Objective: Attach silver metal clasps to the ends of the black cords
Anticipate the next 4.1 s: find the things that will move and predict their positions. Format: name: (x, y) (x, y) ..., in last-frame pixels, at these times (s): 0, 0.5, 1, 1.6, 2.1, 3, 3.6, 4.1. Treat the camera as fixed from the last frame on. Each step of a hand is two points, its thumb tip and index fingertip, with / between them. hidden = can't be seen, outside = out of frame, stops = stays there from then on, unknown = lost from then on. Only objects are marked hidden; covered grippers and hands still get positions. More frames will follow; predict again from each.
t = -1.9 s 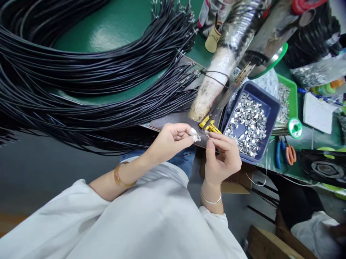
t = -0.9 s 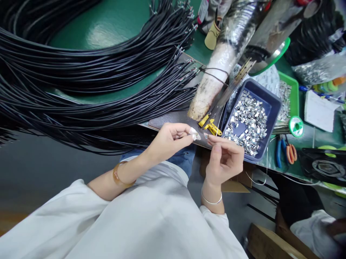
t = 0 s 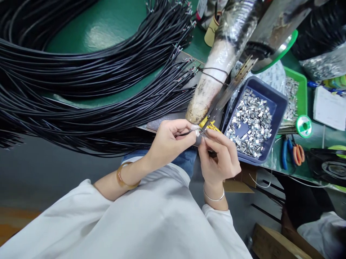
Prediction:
black cord: (183, 134) (181, 135) (181, 136) (182, 133) (182, 134) (179, 144) (183, 138) (182, 136)
left hand: (198, 135)/(194, 140) (200, 135)/(194, 141) (199, 136)/(196, 140) (199, 136)/(198, 139) (200, 137)/(198, 140) (193, 142)/(194, 142) (195, 136)/(197, 139) (197, 135)/(198, 138)
right hand: (201, 140)/(201, 141) (201, 140)/(203, 143) (200, 142)/(202, 145) (201, 139)/(202, 140) (201, 139)/(202, 141) (209, 143)/(212, 143) (201, 141)/(203, 143) (200, 140)/(202, 142)

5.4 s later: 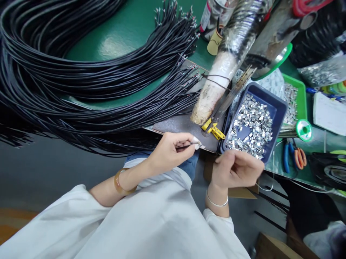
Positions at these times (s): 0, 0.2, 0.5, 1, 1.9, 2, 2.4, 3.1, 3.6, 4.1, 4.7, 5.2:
black cord: (184, 147) (180, 144) (182, 142) (174, 140) hidden hidden hidden hidden hidden hidden hidden hidden
black cord: hidden hidden hidden hidden (179, 151) (174, 143) (178, 140) (184, 143) (186, 144) (189, 151) (184, 141) (185, 137)
silver metal clasp: (203, 147) (202, 141) (202, 141) (189, 136) hidden hidden hidden hidden hidden hidden hidden hidden
silver metal clasp: hidden hidden hidden hidden hidden hidden (240, 134) (204, 141) (202, 145) (205, 148) (205, 142) (204, 136)
left hand: (197, 146)/(197, 151) (195, 143)/(194, 147) (197, 144)/(199, 146) (186, 138)/(186, 137) (198, 162)/(195, 163) (196, 149)/(192, 151) (199, 146)/(196, 145) (202, 144)/(192, 157) (205, 148)/(190, 160) (201, 149)/(200, 156) (202, 144)/(200, 146) (208, 140)/(203, 142)
right hand: (224, 152)/(230, 152) (230, 158)/(247, 157) (207, 146)/(210, 148) (230, 149)/(238, 152) (245, 132)/(244, 135) (244, 133)/(244, 136) (242, 133)/(241, 136) (206, 143)/(204, 141) (205, 147)/(202, 146) (207, 148)/(205, 149) (207, 148)/(209, 148) (204, 144)/(206, 145)

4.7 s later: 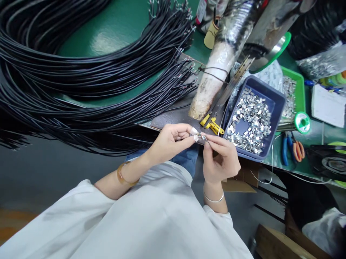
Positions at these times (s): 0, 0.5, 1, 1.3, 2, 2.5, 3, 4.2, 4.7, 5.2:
black cord: (183, 137) (183, 133) (185, 129) (184, 131) (184, 138) (184, 133) stops
silver metal clasp: (203, 137) (202, 131) (203, 128) (202, 129) (204, 138) (203, 130) stops
left hand: (201, 139)/(199, 142) (206, 135)/(201, 137) (206, 131)/(204, 132) (204, 133)/(202, 134) (197, 142)/(200, 143) (202, 136)/(200, 135) (201, 135)/(200, 135) (199, 133)/(198, 136) (200, 135)/(203, 137) (198, 135)/(201, 136)

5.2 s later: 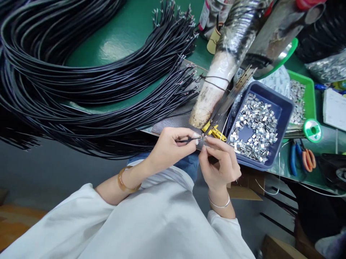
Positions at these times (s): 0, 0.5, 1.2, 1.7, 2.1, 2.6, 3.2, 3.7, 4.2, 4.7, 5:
black cord: (184, 141) (186, 143) (183, 151) (184, 142) (185, 138) (184, 141) (173, 153) hidden hidden hidden hidden
black cord: hidden hidden hidden hidden hidden hidden hidden (173, 116) (176, 156) (181, 145) (185, 147)
silver metal clasp: (203, 138) (205, 141) (200, 149) (204, 139) (204, 136) (204, 139) (190, 150) hidden hidden hidden hidden
silver metal clasp: hidden hidden hidden hidden hidden hidden hidden hidden (242, 133) (204, 145) (203, 144)
thin solder wire: (271, 194) (271, 199) (265, 200) (267, 197) (269, 194) (272, 194) (251, 119) (264, 153) (277, 188) (268, 210) (273, 207)
left hand: (199, 143)/(202, 144) (199, 146)/(202, 147) (195, 152)/(200, 156) (200, 142)/(202, 146) (202, 140)/(202, 141) (204, 140)/(200, 145) (188, 153)/(187, 153) (168, 117)/(172, 118) (194, 166)/(193, 163) (201, 150)/(197, 151) (201, 149)/(199, 152)
right hand: (202, 147)/(204, 148) (207, 144)/(208, 144) (203, 147)/(203, 148) (206, 147)/(209, 148) (206, 143)/(208, 146) (204, 145)/(206, 148) (232, 144)/(236, 143) (242, 132)/(241, 136) (244, 135)/(247, 138) (206, 148)/(205, 149) (206, 148)/(204, 147)

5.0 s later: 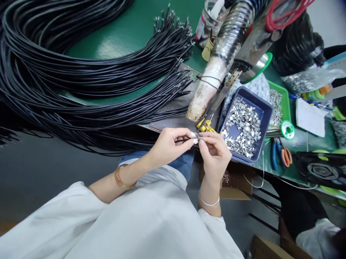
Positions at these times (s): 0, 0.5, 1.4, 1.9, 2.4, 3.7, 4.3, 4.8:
black cord: (182, 140) (181, 141) (182, 133) (182, 130) (182, 132) (182, 134) (183, 132) (182, 139)
silver metal clasp: (198, 137) (198, 138) (199, 131) (200, 129) (199, 130) (200, 130) (199, 130) (199, 137)
thin solder wire: (257, 186) (256, 185) (254, 179) stops
left hand: (197, 141)/(194, 144) (195, 141)/(194, 140) (196, 135)/(196, 137) (198, 132)/(197, 133) (196, 133)/(197, 135) (198, 136)/(194, 138) (199, 133)/(198, 136) (195, 139)/(194, 139)

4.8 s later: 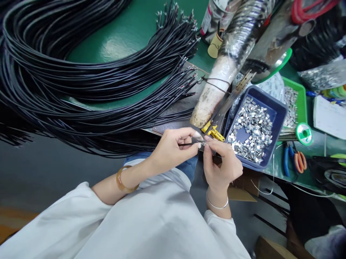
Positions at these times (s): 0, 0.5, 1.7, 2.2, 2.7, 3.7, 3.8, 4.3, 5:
black cord: (186, 145) (182, 149) (186, 141) (187, 154) hidden hidden hidden hidden hidden
black cord: hidden hidden hidden hidden (174, 109) (178, 141) (180, 142) (187, 146) (187, 150)
silver metal clasp: (204, 143) (202, 149) (203, 136) (202, 154) hidden hidden hidden hidden hidden
silver metal clasp: hidden hidden hidden hidden hidden (229, 154) (214, 149) (204, 145) (202, 148)
thin solder wire: (265, 194) (263, 198) (265, 190) (266, 192) (272, 165) (267, 207) (264, 209) (271, 207) (267, 204)
left hand: (199, 146)/(198, 145) (195, 152)/(199, 154) (200, 140)/(199, 142) (195, 157)/(198, 160) (172, 112)/(175, 112) (195, 150)/(193, 144) (199, 150)/(197, 147) (201, 148)/(201, 150) (199, 151)/(197, 157)
right hand: (205, 146)/(205, 146) (209, 150)/(208, 146) (203, 141)/(205, 143) (224, 145)/(229, 145) (225, 167)/(233, 159) (232, 151)/(238, 158) (218, 152)/(221, 157) (206, 147)/(204, 147) (202, 149)/(202, 150)

